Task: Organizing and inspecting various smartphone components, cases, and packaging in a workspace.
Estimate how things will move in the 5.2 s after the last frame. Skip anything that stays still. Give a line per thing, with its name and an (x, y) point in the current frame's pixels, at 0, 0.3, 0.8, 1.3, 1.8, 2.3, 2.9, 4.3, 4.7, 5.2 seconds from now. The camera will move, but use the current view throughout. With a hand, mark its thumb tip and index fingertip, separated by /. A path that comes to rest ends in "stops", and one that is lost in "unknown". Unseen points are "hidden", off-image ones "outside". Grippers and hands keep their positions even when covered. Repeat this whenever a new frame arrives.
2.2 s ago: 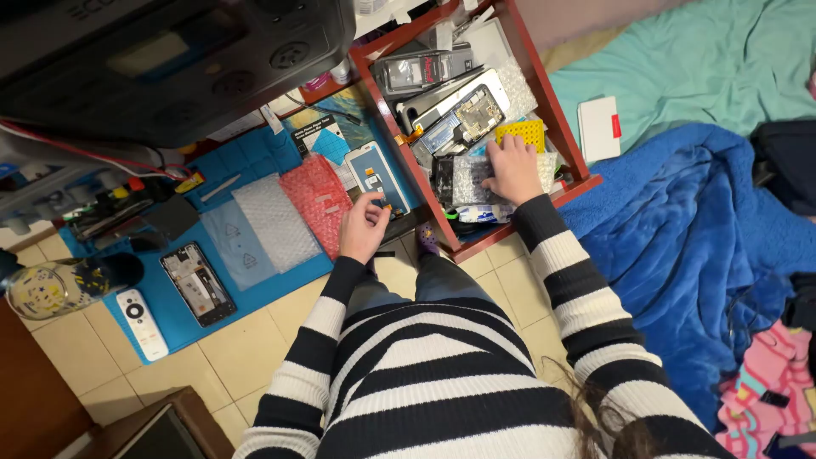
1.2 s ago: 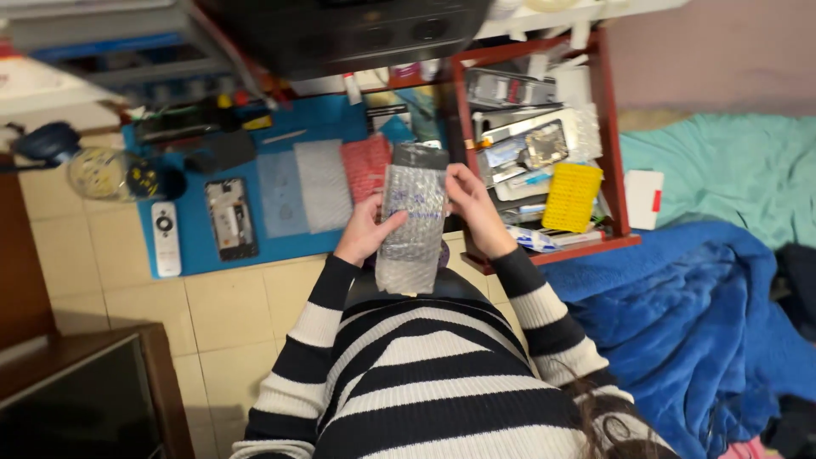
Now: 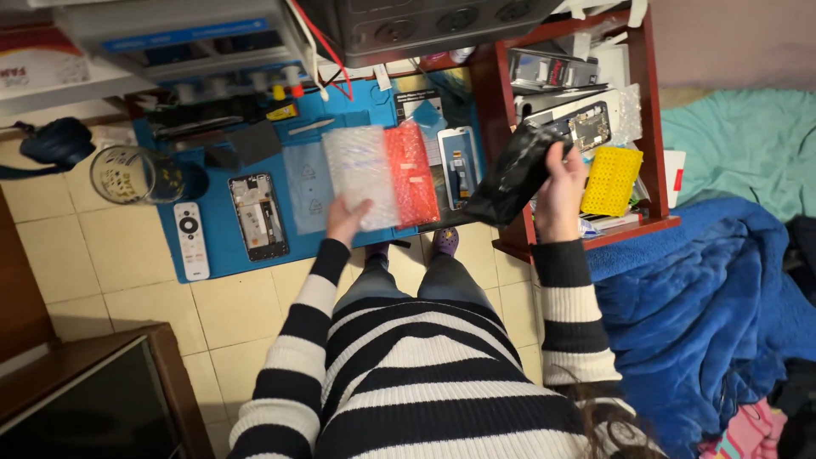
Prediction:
cracked black phone screen: (514, 175) (493, 191) (453, 192) (433, 190) (419, 217) (452, 175) (449, 167) (461, 154) stops
open black phone chassis with circuit board: (574, 129) (574, 129) (574, 129) (574, 129) (574, 129) (574, 129) (574, 129) (572, 135) (632, 138) (543, 161)
left hand: (370, 202)/(363, 193) (352, 204)/(334, 192) (361, 194)/(341, 185) (410, 210)/(409, 203) (405, 231)/(406, 227) (445, 187)/(440, 182) (442, 188)/(433, 182) (551, 131)/(547, 125) (595, 149)/(598, 146) (514, 164)/(514, 173)
right hand: (560, 142)/(554, 140) (529, 158)/(520, 156) (485, 155)/(474, 153) (477, 157)/(453, 156) (431, 243)/(428, 232) (477, 218)/(475, 209) (482, 237)/(473, 231) (571, 172)/(559, 161) (650, 159)/(632, 142) (578, 169)/(556, 153)

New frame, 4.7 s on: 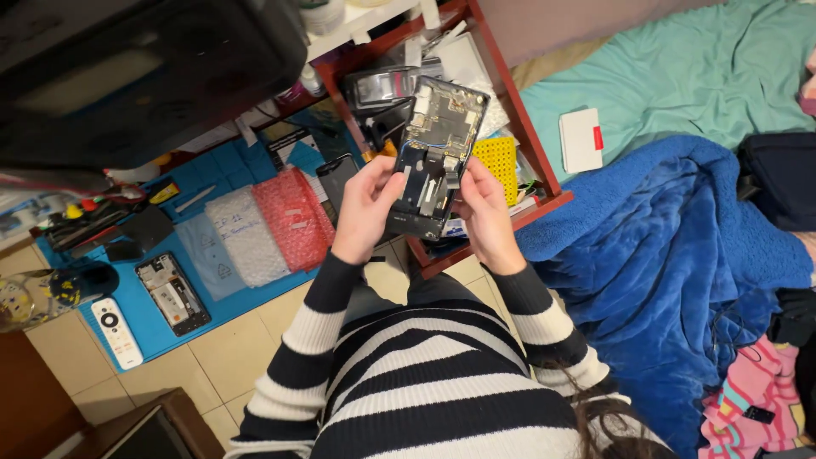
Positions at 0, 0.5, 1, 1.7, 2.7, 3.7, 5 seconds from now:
open black phone chassis with circuit board: (436, 157) (321, 219) (215, 259) (201, 268) (216, 278) (252, 286) (180, 296)
left hand: (404, 177)/(408, 172) (288, 232)/(305, 234) (191, 277)/(211, 270) (167, 287)/(190, 278) (187, 295)/(202, 289) (248, 316)/(208, 285) (207, 310)/(153, 317)
right hand: (467, 169)/(450, 155) (361, 215)/(344, 202) (230, 286)/(226, 268) (235, 322)/(214, 325) (248, 319)/(226, 319) (275, 288)/(271, 279) (267, 323)/(270, 313)

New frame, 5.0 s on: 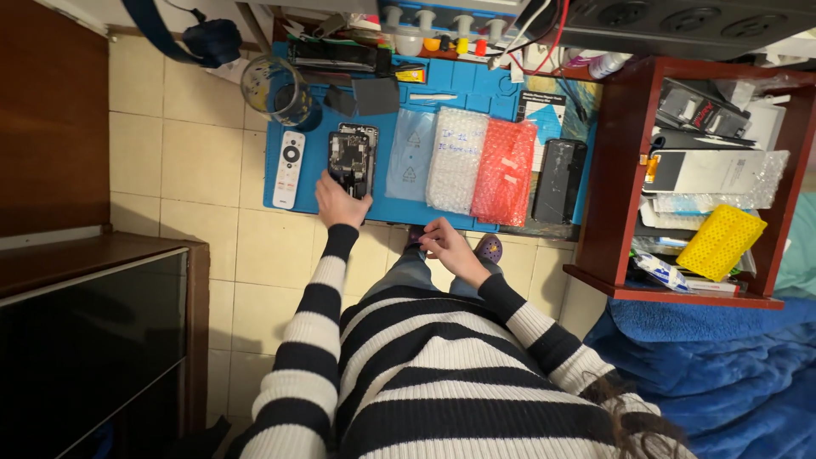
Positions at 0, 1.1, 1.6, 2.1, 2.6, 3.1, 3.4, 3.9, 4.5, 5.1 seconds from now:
open black phone chassis with circuit board: (348, 167) (358, 151) (353, 160) stops
silver-backed display panel with orange flex cable: (704, 171) (704, 171) (704, 171) (714, 166) (703, 161) (690, 204) (594, 217) (523, 234) (514, 190) (484, 245)
left hand: (367, 195)/(324, 170) (379, 170)/(350, 142) (557, 190)/(559, 184) (606, 206)/(604, 203) (598, 205)/(594, 200) (655, 153)/(673, 159) (582, 190)/(585, 190) (515, 222)/(504, 212) (497, 200)/(479, 202) (483, 247)/(479, 235)
right hand: (424, 240)/(427, 233) (437, 231)/(439, 224) (580, 209)/(571, 210) (718, 177)/(734, 151) (713, 175)/(723, 160) (724, 216)/(731, 206) (620, 221)/(628, 217) (556, 219)/(549, 218) (525, 195)/(517, 194) (515, 217)/(519, 216)

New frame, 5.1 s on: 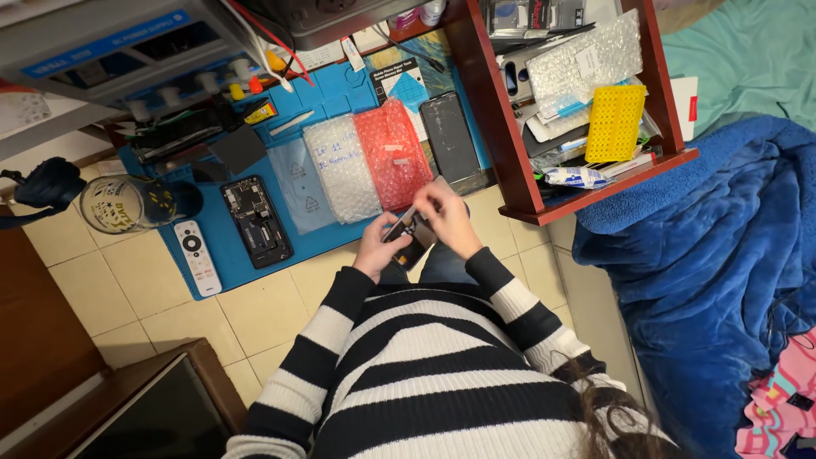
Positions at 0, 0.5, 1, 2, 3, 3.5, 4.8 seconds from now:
cracked black phone screen: (449, 136) (447, 129) (441, 131) (345, 83) (338, 89) stops
silver-backed display panel with orange flex cable: (409, 237) (382, 220) (374, 222) (353, 218) (443, 132) (441, 136) (444, 139)
yellow perforated tray: (616, 124) (616, 124) (616, 124) (616, 124) (616, 124) (616, 124) (536, 139)
left hand: (410, 239)/(401, 230) (372, 242)/(363, 237) (364, 246)/(354, 243) (347, 248)/(336, 243) (444, 163)/(433, 160) (449, 173)/(422, 165) (535, 135)/(530, 123)
right hand: (417, 203)/(420, 200) (437, 168)/(472, 131) (455, 140)/(466, 123) (359, 65)/(361, 38) (465, 185)/(477, 158) (470, 203)/(477, 169) (581, 117)/(551, 109)

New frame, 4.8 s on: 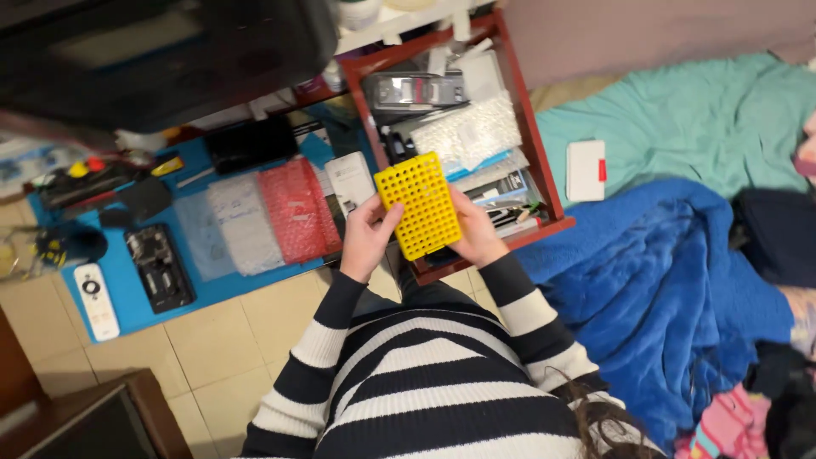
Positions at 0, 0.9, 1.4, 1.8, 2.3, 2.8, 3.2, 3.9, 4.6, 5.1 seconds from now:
yellow perforated tray: (418, 205) (268, 256) (233, 262) (214, 266) (219, 262) (209, 261) stops
clear bubble wrap sleeve with white label: (467, 134) (467, 134) (467, 134) (467, 134) (467, 134) (467, 134) (467, 134) (467, 134) (454, 158) (384, 183)
left hand: (399, 207)/(400, 194) (235, 260)/(245, 254) (217, 284)/(217, 271) (215, 285)/(197, 277) (222, 296)/(201, 281) (236, 275)/(227, 264) (298, 231)/(298, 227) (377, 234)/(376, 232) (390, 227)/(387, 226) (396, 216)/(395, 206)
right hand: (453, 189)/(430, 179) (278, 269)/(269, 246) (237, 279)/(233, 261) (227, 289)/(222, 255) (239, 292)/(232, 258) (263, 304)/(257, 294) (332, 269)/(327, 264) (471, 250)/(459, 238) (483, 147)/(480, 115) (424, 200)/(428, 190)

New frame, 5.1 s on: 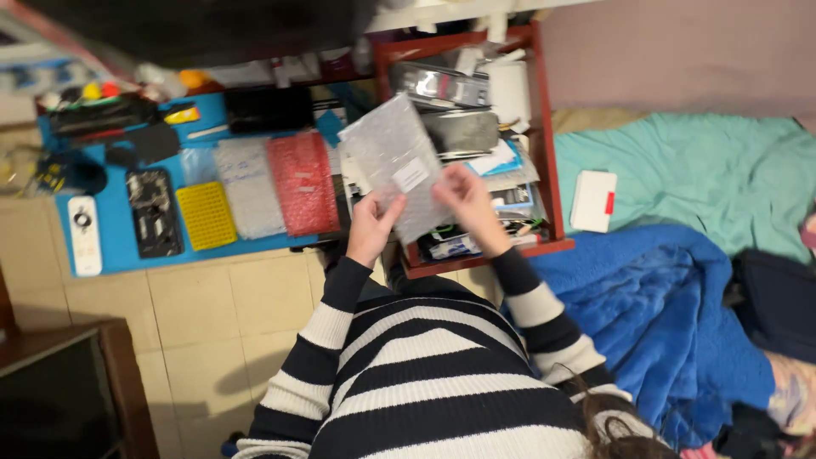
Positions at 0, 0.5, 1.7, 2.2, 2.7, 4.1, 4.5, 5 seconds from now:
clear bubble wrap sleeve with white label: (396, 166) (252, 200) (256, 188) stops
black and silver phone case: (459, 133) (459, 133) (442, 138) (452, 135) (358, 185) (370, 180) (348, 197) (451, 231)
left hand: (403, 200)/(403, 191) (237, 207)/(226, 202) (285, 193)/(274, 185) (335, 191)/(332, 187) (312, 176)/(382, 152) (347, 219)/(357, 158) (301, 181)/(390, 195) (421, 211)/(488, 232)
right hand: (433, 190)/(438, 181) (330, 233)/(326, 214) (460, 155)/(461, 109) (475, 153)/(483, 142) (361, 245)/(360, 226) (363, 244)/(374, 222) (303, 282)/(323, 236) (411, 308)/(431, 270)

